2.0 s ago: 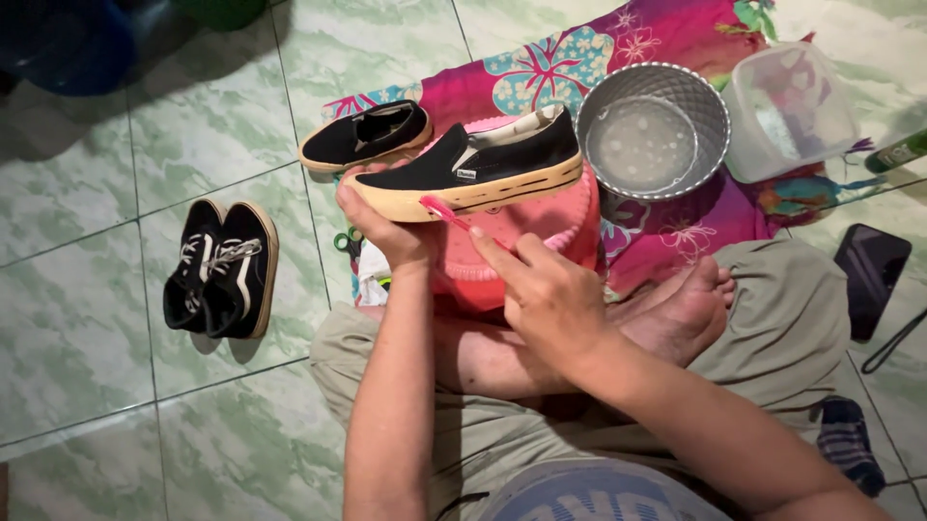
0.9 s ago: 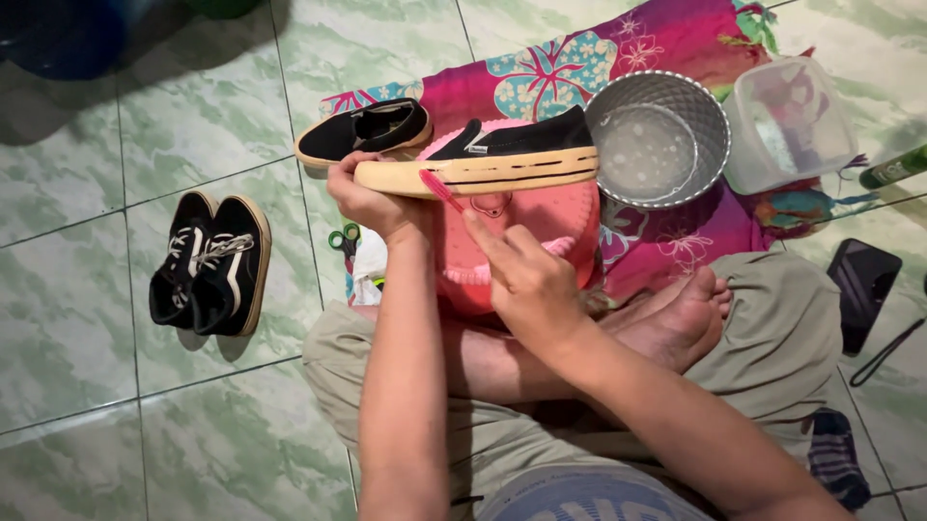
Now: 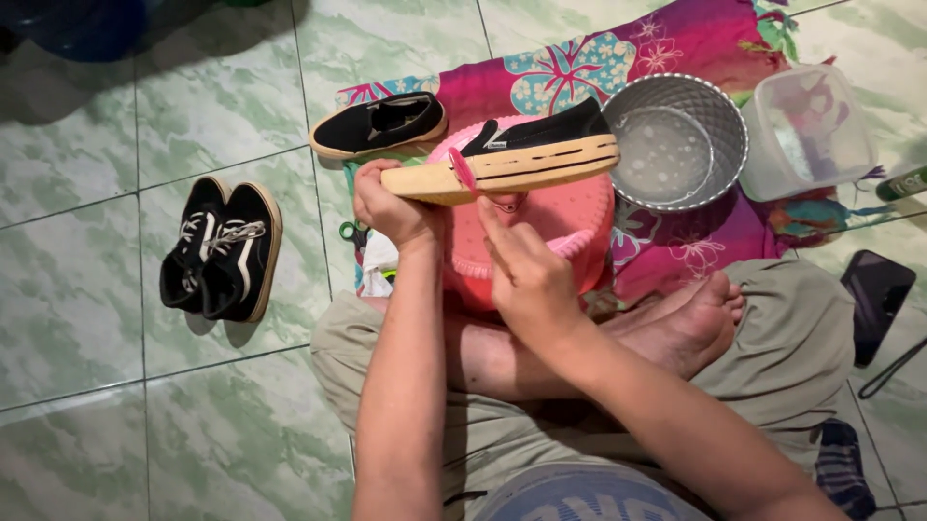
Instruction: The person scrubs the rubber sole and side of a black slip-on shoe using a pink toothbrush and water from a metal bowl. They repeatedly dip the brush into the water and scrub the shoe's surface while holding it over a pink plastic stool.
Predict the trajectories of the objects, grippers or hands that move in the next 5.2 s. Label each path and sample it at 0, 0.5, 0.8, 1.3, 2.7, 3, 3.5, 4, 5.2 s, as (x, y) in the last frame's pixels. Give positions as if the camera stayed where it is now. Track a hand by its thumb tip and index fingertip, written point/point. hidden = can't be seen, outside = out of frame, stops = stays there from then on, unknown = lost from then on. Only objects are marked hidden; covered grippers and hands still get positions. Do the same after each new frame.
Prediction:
pink toothbrush: (475, 190) (473, 201) (581, 195) (507, 204) (524, 195) (609, 179) (574, 188) (501, 190) (615, 181)
right hand: (497, 242)/(479, 210) (495, 251)/(480, 219) (599, 244)/(586, 212) (552, 266)/(514, 228) (559, 256)/(528, 212) (637, 236)/(612, 193) (596, 240)/(575, 214) (528, 249)/(502, 201) (639, 236)/(624, 199)

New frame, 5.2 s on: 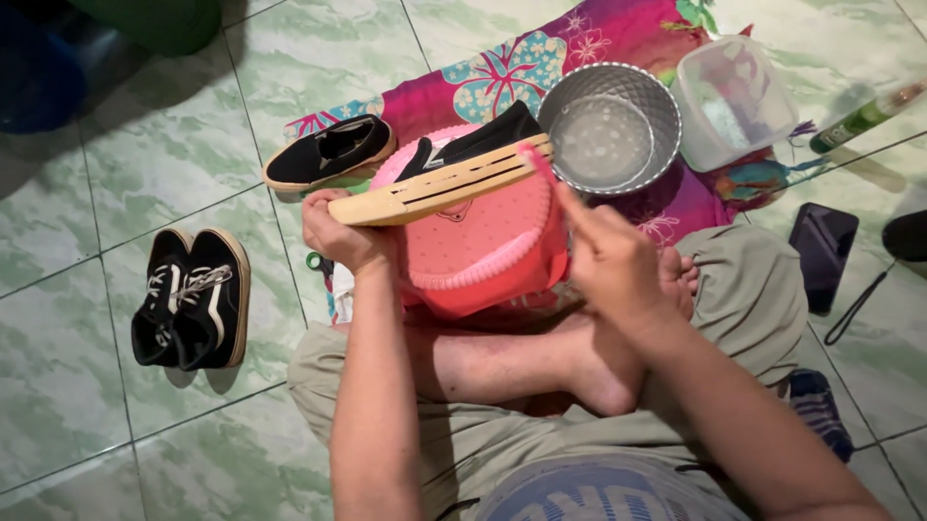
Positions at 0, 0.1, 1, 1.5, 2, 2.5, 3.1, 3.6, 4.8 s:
pink toothbrush: (550, 177) (575, 169) (521, 185) (549, 180) (423, 207) (445, 209) (506, 197) (477, 197) (536, 173)
right hand: (583, 225)/(560, 193) (591, 208)/(578, 170) (566, 233)/(531, 203) (586, 232)/(557, 191) (476, 255)/(418, 211) (498, 255)/(452, 219) (540, 243)/(512, 229) (504, 245)/(478, 217) (575, 221)/(545, 185)

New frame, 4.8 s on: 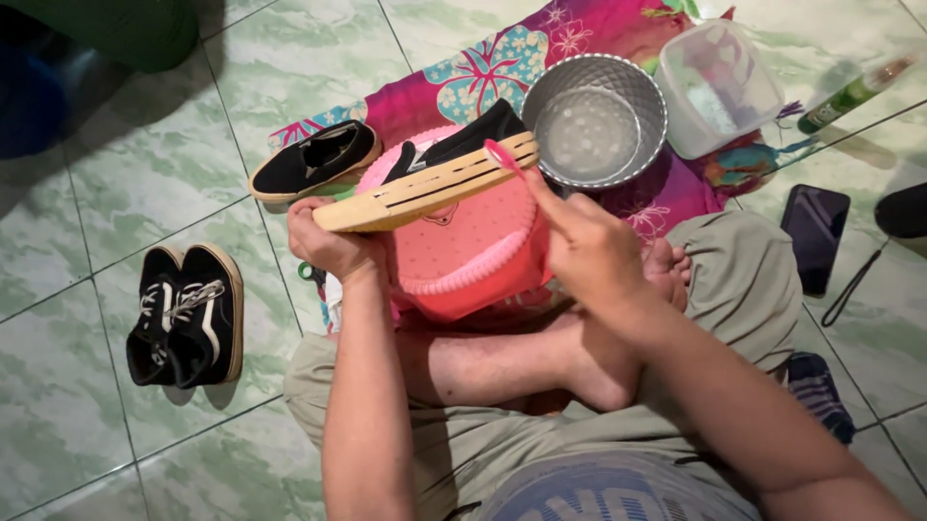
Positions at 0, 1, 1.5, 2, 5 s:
pink toothbrush: (520, 171) (616, 168) (648, 143) (655, 147) hidden
right hand: (562, 217)/(529, 183) (624, 165)/(623, 170) (661, 170)/(668, 158) (665, 172)/(670, 163) (846, 172)/(849, 200)

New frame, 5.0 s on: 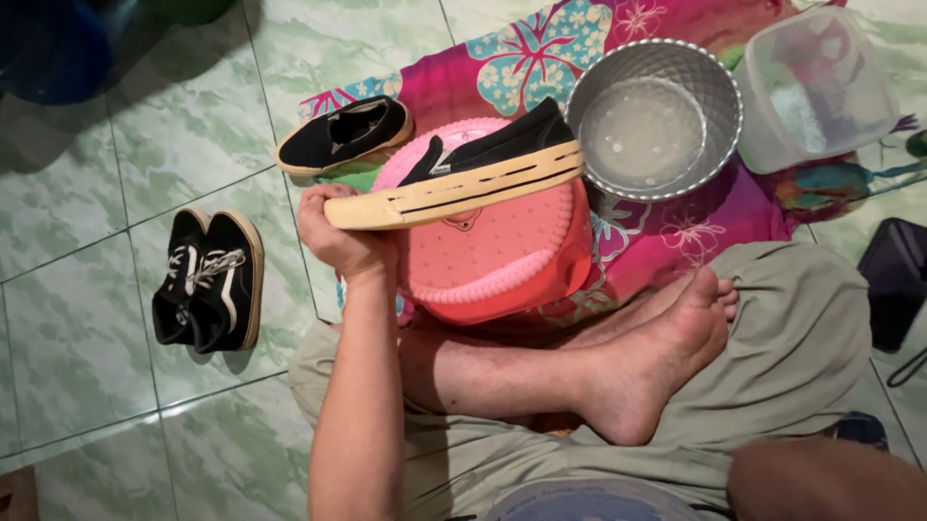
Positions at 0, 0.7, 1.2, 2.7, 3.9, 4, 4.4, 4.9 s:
black slip-on shoe with tan sole: (458, 174) (453, 183) (448, 184) (434, 183) stops
pink toothbrush: hidden (547, 188) (550, 182) (599, 171) (594, 170) (588, 176) (590, 155) (587, 156)
right hand: outside (586, 185)/(590, 183) (585, 174)/(588, 170) (611, 168)/(608, 163) (610, 169)/(603, 164) (606, 171)/(599, 166) (605, 158)/(599, 153) (607, 155)/(605, 152)

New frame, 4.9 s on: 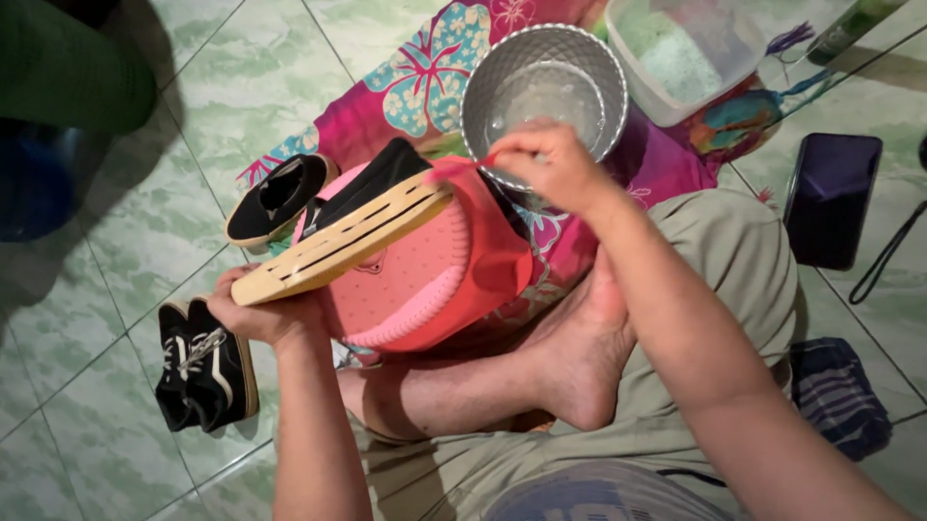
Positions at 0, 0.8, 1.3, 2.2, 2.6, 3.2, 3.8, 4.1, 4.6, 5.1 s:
pink toothbrush: (472, 165) (462, 192) (478, 178) (475, 170) (473, 161) (478, 203) (402, 245) (466, 214) (451, 204) (353, 264)
right hand: (491, 159)/(488, 156) (489, 182)/(492, 180) (503, 176)/(499, 177) (490, 178)/(477, 177) (495, 200)/(488, 181) (492, 240)/(482, 213) (454, 276)/(420, 248) (491, 247)/(469, 220) (487, 243)/(462, 214) (422, 293)/(368, 267)

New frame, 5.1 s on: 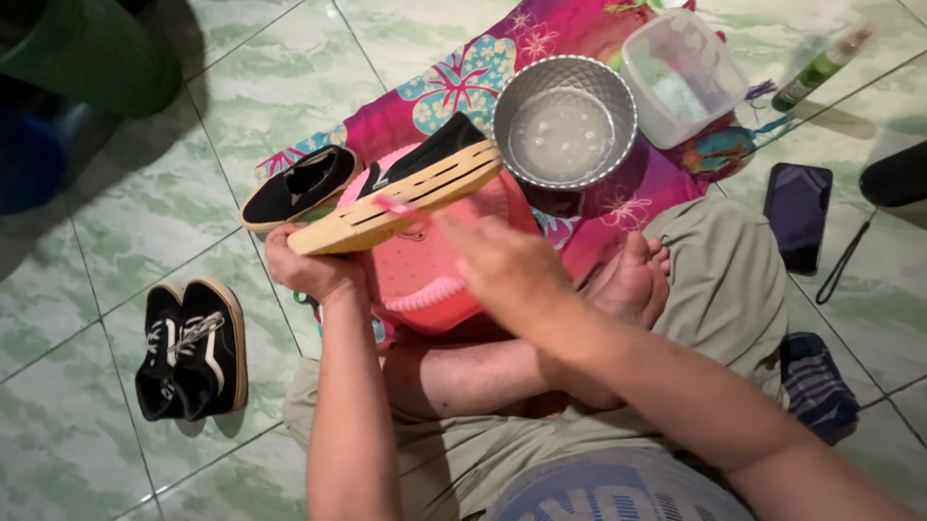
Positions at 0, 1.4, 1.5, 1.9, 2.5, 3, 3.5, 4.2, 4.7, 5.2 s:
pink toothbrush: (419, 216) (435, 209) (426, 212) (404, 222) (405, 237) (410, 227) (491, 190) (515, 183) (612, 134) (592, 144)
left hand: (279, 242)/(301, 249) (287, 239)/(311, 239) (289, 236)/(313, 237) stops
right hand: (476, 250)/(434, 218) (488, 234)/(444, 213) (480, 233)/(436, 214) (460, 238)/(416, 221) (473, 280)/(410, 246) (473, 270)/(416, 236) (541, 233)/(493, 200) (568, 222)/(521, 193) (626, 138)/(616, 135) (607, 148)/(603, 134)

